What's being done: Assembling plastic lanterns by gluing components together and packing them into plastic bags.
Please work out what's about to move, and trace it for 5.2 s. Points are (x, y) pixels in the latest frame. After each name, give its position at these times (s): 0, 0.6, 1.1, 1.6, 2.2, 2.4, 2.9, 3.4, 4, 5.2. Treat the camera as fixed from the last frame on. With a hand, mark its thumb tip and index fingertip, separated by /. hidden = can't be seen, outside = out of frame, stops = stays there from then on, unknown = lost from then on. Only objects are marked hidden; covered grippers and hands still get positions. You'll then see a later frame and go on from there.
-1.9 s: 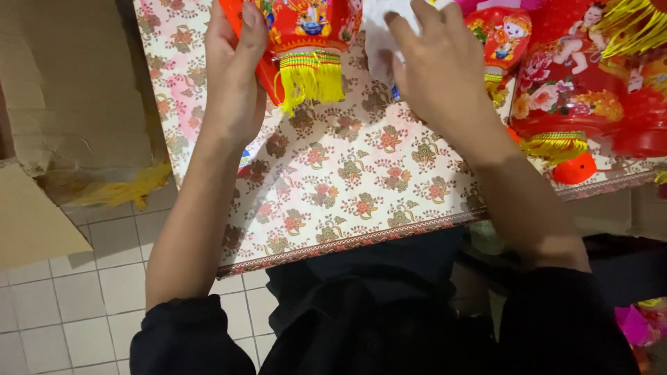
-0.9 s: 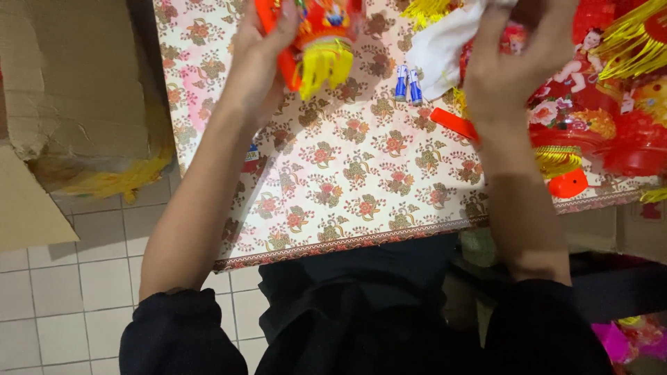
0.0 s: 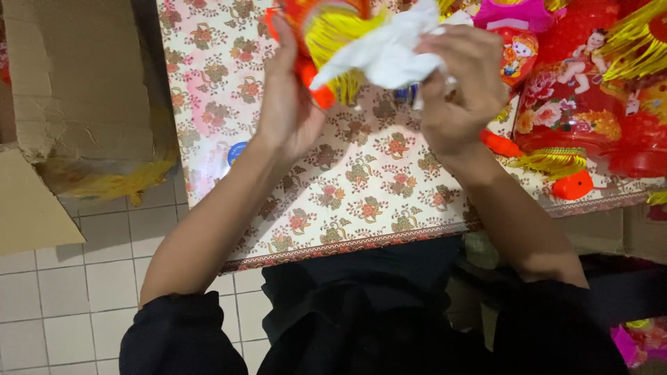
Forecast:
red lantern with pink roof and orange handle: (327, 16) (350, 29) (388, 45) (383, 70) (390, 78) (371, 56) (364, 65) (369, 66) (362, 68) (380, 76)
white wiping tissue: (388, 50) (356, 95) (475, 45) (420, 88) (453, 80) (399, 93) (397, 97) (419, 95) (410, 100) (418, 96)
left hand: (282, 22)/(336, 15) (349, 55)/(342, 43) (360, 71)/(348, 22) (381, 101)/(355, 54) (353, 77)/(363, 73) (330, 49)/(346, 56) (330, 64)/(340, 61) (292, 68)/(373, 66) (309, 68)/(376, 71) (350, 76)/(365, 69)
right hand: (427, 64)/(419, 49) (380, 104)/(372, 76) (518, 39)/(531, 26) (422, 97)/(414, 53) (454, 66)/(459, 56) (400, 103)/(407, 101) (380, 124)/(390, 112) (370, 124)/(376, 131) (371, 134)/(379, 122) (430, 116)/(423, 82)

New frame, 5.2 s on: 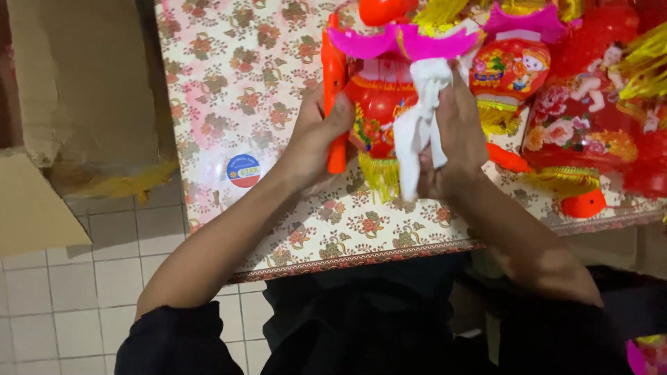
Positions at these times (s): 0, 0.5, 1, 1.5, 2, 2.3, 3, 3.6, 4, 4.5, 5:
red lantern with pink roof and orange handle: (380, 99) (370, 87) (350, 73) (379, 74) (384, 84) (386, 95) (403, 102) (397, 109) (304, 50) (249, 42) (315, 57)
white wiping tissue: (420, 120) (414, 123) (385, 128) (433, 98) (435, 110) (450, 108) (461, 89) (448, 102) (385, 97) (319, 128) (318, 121)
left hand: (348, 100)/(365, 89) (324, 81)/(348, 79) (292, 58)/(341, 50) (348, 92)/(357, 65) (351, 94)/(358, 71) (354, 102)/(362, 90) (364, 97)/(372, 108) (361, 89)/(357, 109) (250, 26)/(277, 29) (186, 33)/(229, 13) (254, 34)/(283, 38)
right hand: (432, 141)/(425, 106) (425, 108)/(435, 54) (399, 148)/(398, 124) (439, 104)/(463, 80) (436, 98)/(443, 68) (470, 134)/(463, 130) (461, 98)/(452, 94) (422, 132)/(419, 121) (404, 100)/(397, 101) (338, 168)/(323, 135) (377, 126)/(374, 96)

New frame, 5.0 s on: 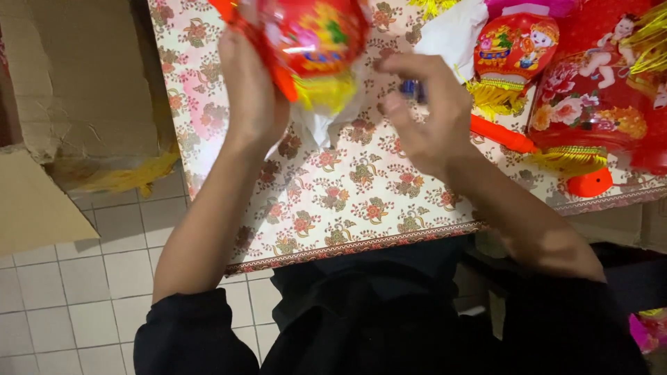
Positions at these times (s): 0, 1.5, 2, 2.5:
red lantern with pink roof and orange handle: (313, 33) (517, 120) outside outside
left hand: (247, 10)/(278, 14) (474, 114)/(469, 78) outside outside
right hand: (381, 104)/(376, 73) (563, 151)/(652, 119) outside outside

